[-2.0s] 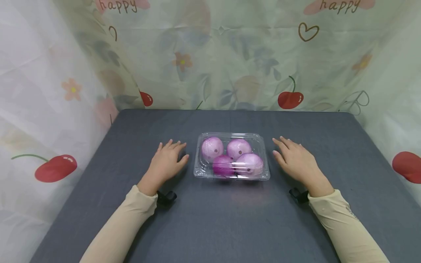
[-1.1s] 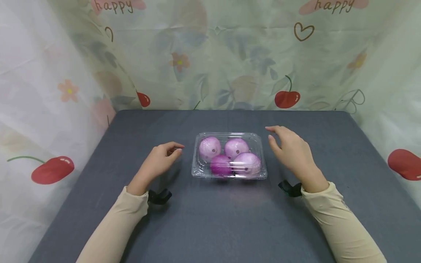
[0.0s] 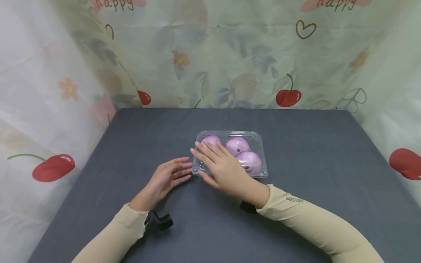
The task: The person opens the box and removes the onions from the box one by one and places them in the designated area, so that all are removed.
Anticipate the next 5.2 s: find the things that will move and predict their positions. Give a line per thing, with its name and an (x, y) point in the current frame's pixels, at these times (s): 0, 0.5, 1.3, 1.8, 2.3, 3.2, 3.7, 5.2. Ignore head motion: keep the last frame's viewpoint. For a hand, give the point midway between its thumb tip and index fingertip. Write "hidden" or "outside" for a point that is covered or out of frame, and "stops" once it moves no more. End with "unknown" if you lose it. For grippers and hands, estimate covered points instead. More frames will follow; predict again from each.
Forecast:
left hand: (188, 159) (194, 167) (196, 171) stops
right hand: (197, 160) (193, 167) (194, 166) (197, 165) (196, 163) (197, 163) (208, 164) (245, 151)

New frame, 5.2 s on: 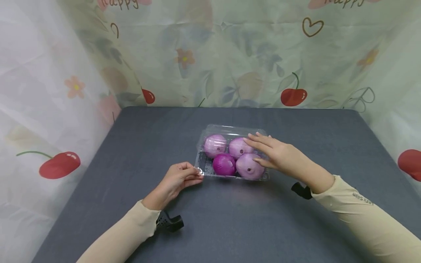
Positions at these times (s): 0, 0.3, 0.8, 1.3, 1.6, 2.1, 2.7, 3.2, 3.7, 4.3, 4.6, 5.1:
clear plastic clamshell box: (233, 152) (233, 149) (234, 144) stops
right hand: (249, 150) (254, 129) (258, 102) (262, 102) (261, 110) (260, 122) (260, 127) (260, 126) (263, 114) (254, 130) (250, 145) (248, 154)

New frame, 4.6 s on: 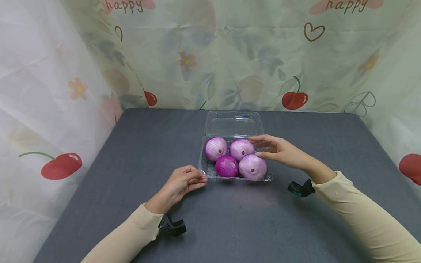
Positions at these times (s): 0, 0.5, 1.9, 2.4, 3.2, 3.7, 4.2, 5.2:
large purple onion with pale end: (253, 167) (253, 167) (254, 151) (266, 135) (289, 129) (294, 130) stops
right hand: (251, 147) (249, 157) (253, 147) (264, 133) (285, 123) (291, 122) (289, 128) (285, 132)

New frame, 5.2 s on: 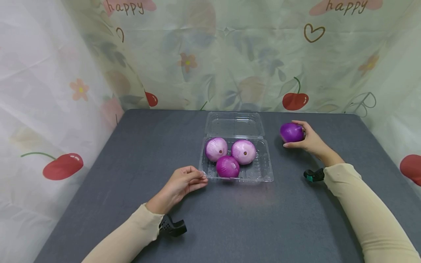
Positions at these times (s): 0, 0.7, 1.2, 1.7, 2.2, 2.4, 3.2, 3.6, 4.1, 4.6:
right hand: (286, 132) (283, 137) (283, 137) (283, 137) (283, 136) (285, 134) (274, 118) (249, 135) (229, 157) (225, 163)

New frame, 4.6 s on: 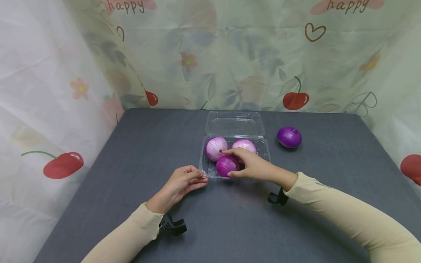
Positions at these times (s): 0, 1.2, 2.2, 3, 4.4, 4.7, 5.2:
magenta onion: (228, 166) (226, 165) (255, 135) (279, 127) (318, 122) (320, 124) (318, 131)
right hand: (225, 162) (223, 161) (253, 131) (277, 125) (313, 120) (313, 121) (313, 128)

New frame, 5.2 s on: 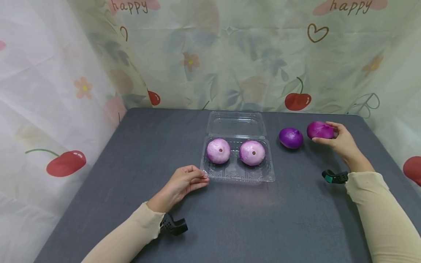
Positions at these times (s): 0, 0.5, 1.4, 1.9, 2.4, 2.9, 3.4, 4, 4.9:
magenta onion: (320, 131) (318, 137) (317, 138) stops

